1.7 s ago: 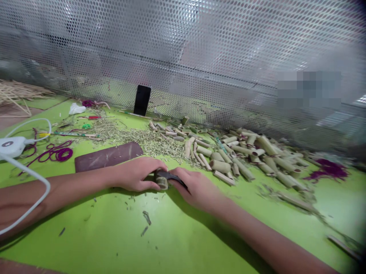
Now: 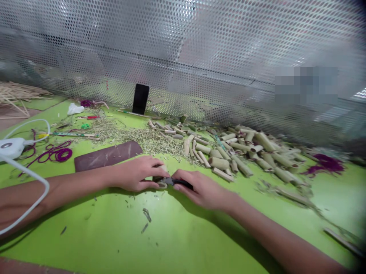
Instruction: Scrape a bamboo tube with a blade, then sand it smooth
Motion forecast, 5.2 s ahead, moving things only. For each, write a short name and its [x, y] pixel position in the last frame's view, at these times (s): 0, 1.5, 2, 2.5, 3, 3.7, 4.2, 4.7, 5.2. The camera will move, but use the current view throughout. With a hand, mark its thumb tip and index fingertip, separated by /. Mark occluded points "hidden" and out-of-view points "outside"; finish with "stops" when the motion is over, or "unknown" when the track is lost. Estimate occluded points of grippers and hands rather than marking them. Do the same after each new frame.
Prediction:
black-handled knife: [176, 182] [175, 175] [173, 176] [177, 182] [175, 175] [175, 180] [178, 185] [173, 175] [174, 179]
left hand: [161, 189]/[168, 180] [157, 188]/[170, 166] [159, 187]/[169, 173] [160, 186]/[170, 181] [160, 189]/[165, 171] [158, 187]/[166, 177] [159, 186]/[172, 171] [162, 192]/[170, 171] [162, 191]/[170, 178]
right hand: [173, 185]/[174, 188] [173, 176]/[171, 178] [170, 180]/[170, 182] [172, 185]/[172, 187] [173, 177]/[170, 179] [172, 182]/[172, 186] [174, 187]/[174, 189] [170, 178]/[168, 180] [171, 182]/[170, 183]

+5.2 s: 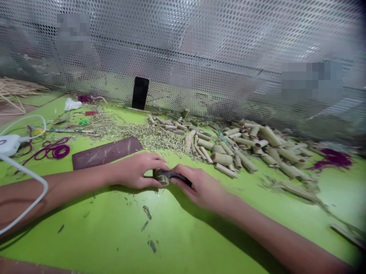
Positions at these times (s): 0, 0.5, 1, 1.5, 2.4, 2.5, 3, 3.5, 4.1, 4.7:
short bamboo tube: [162, 178] [161, 173] [162, 176] [162, 178] [161, 175] [161, 175] [161, 175] [162, 175] [160, 171] [162, 174]
black-handled knife: [176, 175] [180, 183] [174, 172] [177, 176] [173, 172] [173, 174] [174, 172] [174, 171] [178, 180] [173, 170]
left hand: [163, 188]/[171, 174] [161, 188]/[170, 182] [162, 189]/[171, 166] [161, 188]/[170, 175] [162, 185]/[165, 172] [161, 186]/[165, 174] [160, 186]/[169, 165] [161, 182]/[165, 171] [161, 183]/[168, 178] [161, 183]/[165, 168]
right hand: [172, 178]/[171, 180] [175, 186]/[177, 188] [171, 174]/[169, 175] [172, 180]/[173, 183] [170, 175]/[170, 177] [170, 178]/[171, 180] [171, 172]/[169, 174] [171, 174]/[173, 178] [174, 182]/[175, 184] [171, 171]/[168, 173]

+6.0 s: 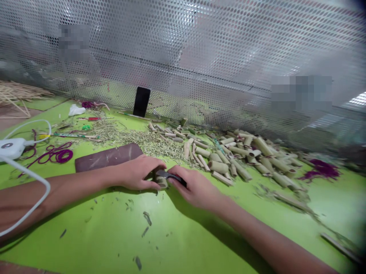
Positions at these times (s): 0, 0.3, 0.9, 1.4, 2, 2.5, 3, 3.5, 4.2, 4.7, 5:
short bamboo tube: [161, 180] [161, 180] [158, 172] [159, 175] [159, 176] [159, 179] [160, 180] [158, 177] [160, 176] [160, 181] [161, 181]
black-handled knife: [173, 177] [172, 176] [174, 177] [171, 176] [177, 178] [171, 179] [174, 183] [179, 183] [176, 189] [172, 181] [172, 181]
left hand: [162, 190]/[166, 172] [163, 190]/[165, 175] [160, 184]/[166, 166] [161, 186]/[164, 171] [160, 186]/[171, 169] [160, 191]/[165, 175] [159, 190]/[167, 179] [159, 189]/[172, 172] [161, 190]/[166, 185] [160, 194]/[163, 173] [160, 192]/[165, 178]
right hand: [170, 179]/[168, 180] [169, 179]/[169, 182] [173, 180]/[168, 178] [169, 178]/[167, 178] [174, 180]/[172, 180] [169, 179]/[167, 180] [172, 184]/[168, 184] [175, 186]/[174, 186] [174, 190]/[172, 191] [170, 182]/[169, 183] [170, 182]/[169, 184]

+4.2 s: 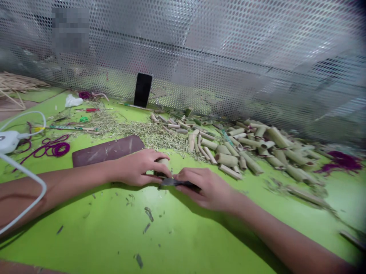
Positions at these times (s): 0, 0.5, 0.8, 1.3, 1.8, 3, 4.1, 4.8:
black-handled knife: [180, 183] [176, 175] [176, 175] [179, 186] [176, 175] [181, 173] [177, 172] [182, 177]
left hand: [163, 184]/[169, 179] [163, 188]/[166, 167] [162, 187]/[168, 172] [160, 184]/[174, 172] [164, 189]/[166, 172] [162, 189]/[174, 160] [166, 188]/[171, 167] [164, 184]/[174, 173]
right hand: [178, 184]/[176, 185] [174, 175]/[172, 176] [174, 176]/[172, 177] [177, 186]/[177, 187] [173, 176]/[171, 177] [178, 176]/[176, 177] [174, 174]/[171, 175] [178, 181]/[177, 181]

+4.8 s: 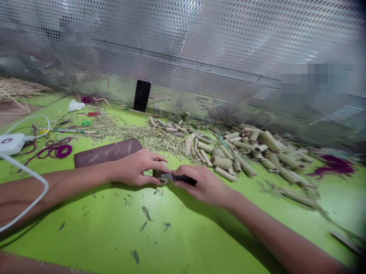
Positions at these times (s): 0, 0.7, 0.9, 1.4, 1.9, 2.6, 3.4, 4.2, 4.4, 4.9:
black-handled knife: [178, 178] [175, 175] [176, 176] [178, 184] [172, 174] [174, 179] [175, 175] [179, 175] [174, 176] [176, 178]
left hand: [161, 185]/[171, 174] [163, 188]/[173, 167] [163, 188]/[167, 171] [159, 180]/[167, 170] [160, 185]/[166, 168] [158, 184]/[166, 177] [160, 187]/[165, 172] [160, 187]/[174, 164] [162, 191]/[173, 169] [158, 187]/[166, 174]
right hand: [174, 182]/[174, 182] [174, 177]/[171, 177] [173, 177]/[171, 180] [175, 186]/[173, 188] [169, 175]/[168, 177] [172, 184]/[170, 183] [172, 176]/[170, 178] [175, 177]/[174, 178] [172, 178]/[169, 177] [172, 180]/[171, 182]

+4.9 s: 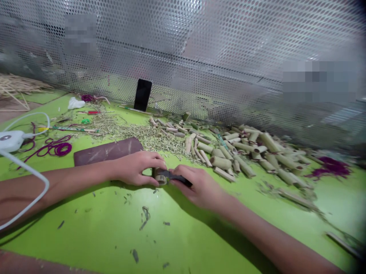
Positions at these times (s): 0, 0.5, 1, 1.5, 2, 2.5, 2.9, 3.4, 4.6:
black-handled knife: [176, 177] [183, 181] [175, 176] [177, 183] [173, 173] [175, 177] [180, 180] [182, 172] [173, 175]
left hand: [158, 186]/[167, 173] [159, 186]/[171, 175] [162, 189]/[163, 174] [160, 189]/[168, 181] [162, 186]/[170, 165] [163, 186]/[167, 174] [163, 187]/[170, 177] [160, 185]/[174, 164] [161, 184]/[167, 171]
right hand: [172, 179]/[171, 181] [177, 185]/[177, 186] [171, 178]/[169, 181] [173, 187]/[174, 188] [171, 176]/[169, 177] [173, 180]/[172, 182] [175, 184]/[175, 184] [177, 175]/[177, 176] [170, 176]/[169, 176]

